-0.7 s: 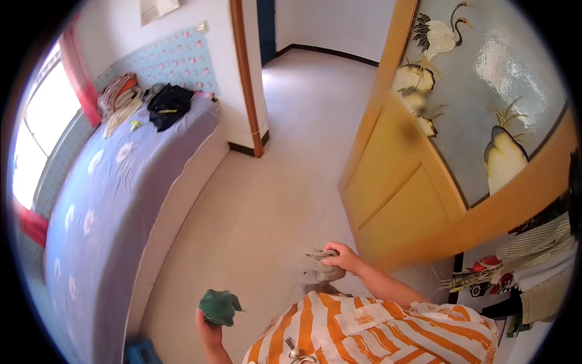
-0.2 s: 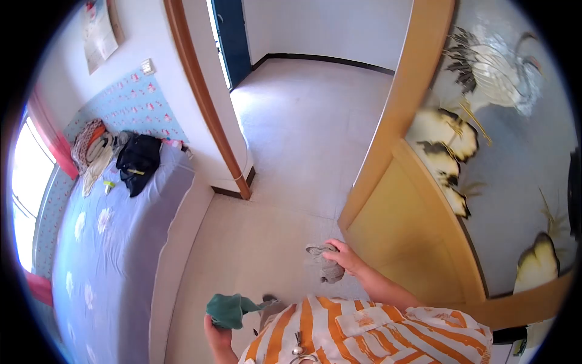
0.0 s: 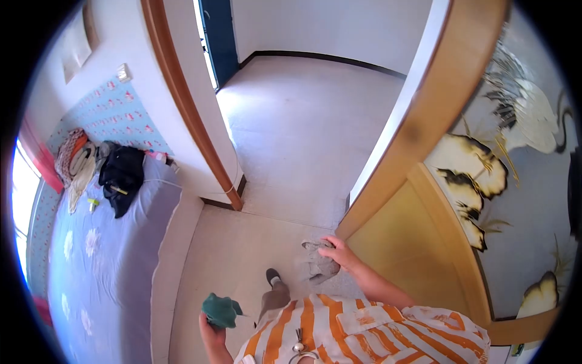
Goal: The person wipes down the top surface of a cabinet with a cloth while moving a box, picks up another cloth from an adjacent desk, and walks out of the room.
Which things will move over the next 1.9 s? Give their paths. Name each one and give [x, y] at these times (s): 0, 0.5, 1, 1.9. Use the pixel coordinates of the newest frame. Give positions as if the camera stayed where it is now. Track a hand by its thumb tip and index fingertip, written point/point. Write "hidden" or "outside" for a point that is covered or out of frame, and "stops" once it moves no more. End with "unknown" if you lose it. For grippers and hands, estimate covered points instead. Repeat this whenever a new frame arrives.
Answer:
green cloth: [221, 310] [240, 155] [246, 111] [241, 63]
gray cloth: [319, 261] [320, 186] [292, 104] [277, 56]
left hand: [203, 310]/[213, 299] [228, 147]/[240, 145] [237, 107]/[245, 107] [234, 62]/[238, 62]
right hand: [321, 250]/[319, 241] [327, 171]/[327, 170] [294, 98]/[293, 100] [278, 51]/[276, 53]

